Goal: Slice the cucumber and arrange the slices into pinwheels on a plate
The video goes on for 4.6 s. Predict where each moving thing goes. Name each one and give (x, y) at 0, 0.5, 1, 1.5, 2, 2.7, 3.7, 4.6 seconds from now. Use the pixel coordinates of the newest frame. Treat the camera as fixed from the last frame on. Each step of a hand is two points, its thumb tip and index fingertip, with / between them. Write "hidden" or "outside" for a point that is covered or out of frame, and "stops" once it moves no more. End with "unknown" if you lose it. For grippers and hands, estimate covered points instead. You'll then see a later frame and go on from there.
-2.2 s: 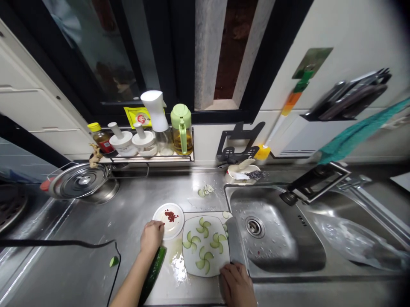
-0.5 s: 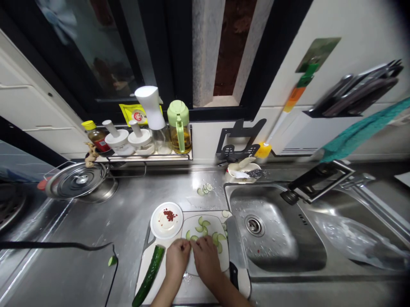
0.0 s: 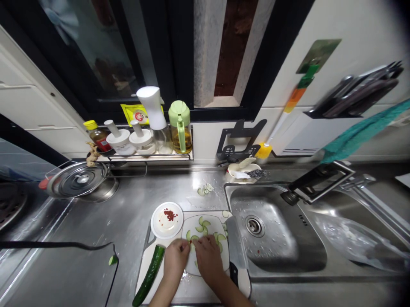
small red garnish piece: hidden hidden hidden hidden (194, 227) (204, 226) stops
left hand: (187, 242)/(189, 249) (165, 223)/(168, 227) (167, 217)/(168, 222) (165, 219)/(165, 223) (190, 227)/(191, 229) (201, 226)/(201, 229) (196, 227)/(199, 226) (166, 215)/(167, 216)
right hand: (199, 247)/(193, 241) (213, 256)/(205, 250) (212, 261)/(204, 255) (212, 262)/(205, 256) (215, 251)/(208, 244) (211, 235)/(205, 229) (213, 236)/(208, 231) (213, 255)/(207, 250)

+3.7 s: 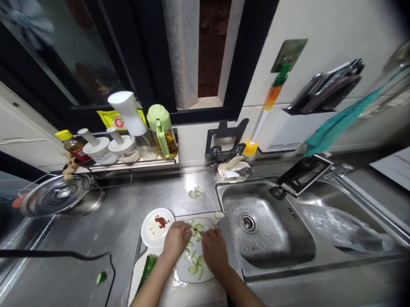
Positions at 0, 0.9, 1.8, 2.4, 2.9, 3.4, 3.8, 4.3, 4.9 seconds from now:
small red garnish piece: hidden hidden hidden (156, 231) (158, 231) (161, 236) (163, 233) (208, 246) (211, 245)
left hand: (187, 231)/(191, 230) (156, 222)/(158, 223) (155, 233)/(158, 234) (154, 231)/(156, 232) (155, 231)/(156, 234) (159, 238)/(159, 239) (160, 235)/(161, 237) (204, 247)/(206, 250) (209, 246)/(211, 255)
right hand: (205, 239)/(200, 234) (206, 258)/(200, 254) (210, 263)/(203, 259) (212, 264)/(205, 259) (212, 264)/(205, 260) (212, 265)/(204, 260) (211, 264)/(204, 260) (221, 262)/(214, 253) (221, 255)/(212, 244)

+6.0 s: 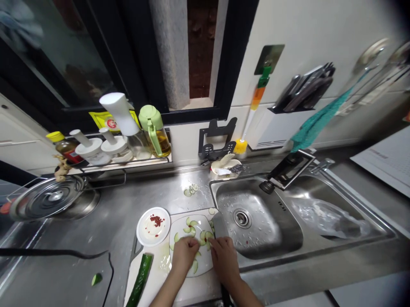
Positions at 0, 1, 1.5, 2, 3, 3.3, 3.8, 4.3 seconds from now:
small red garnish piece: hidden hidden hidden (177, 249) (191, 258) stops
left hand: (196, 243)/(198, 248) (153, 235)/(155, 238) (154, 233)/(155, 239) (174, 248)/(175, 254) (188, 258)/(190, 265) (188, 259)/(190, 265) (187, 260)/(190, 261) (171, 267)/(166, 256)
right hand: (215, 247)/(208, 239) (216, 252)/(209, 247) (214, 253)/(208, 250) (209, 260)/(202, 256) (200, 266)/(193, 260) (200, 265)/(192, 259) (202, 265)/(194, 257) (220, 255)/(212, 246)

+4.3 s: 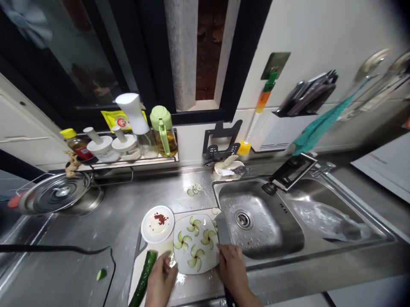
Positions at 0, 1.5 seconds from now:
left hand: (176, 264)/(170, 254) (182, 263)/(178, 251)
right hand: (223, 254)/(216, 245) (220, 243)/(218, 244)

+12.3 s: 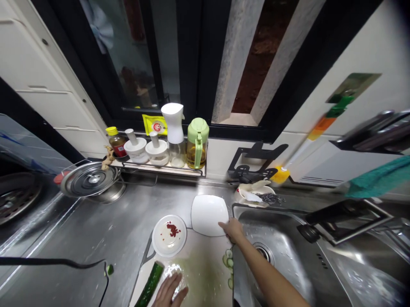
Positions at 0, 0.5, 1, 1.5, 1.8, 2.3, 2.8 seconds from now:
long green cucumber: (150, 286) (150, 286) (152, 280) (197, 290) (196, 285) (197, 290) (197, 290)
black-handled kitchen knife: (240, 277) (240, 277) (239, 282) (219, 297) (211, 287) (211, 271) (207, 276)
left hand: (183, 306)/(186, 284) (180, 306)/(187, 290) (153, 285)/(154, 267) (193, 297)/(198, 285) (191, 288)/(198, 278) (198, 297)/(201, 280) (201, 297)/(203, 281)
right hand: (220, 222)/(224, 224) (235, 281)/(237, 281) outside/(241, 298) outside outside outside/(219, 294) outside/(216, 285)

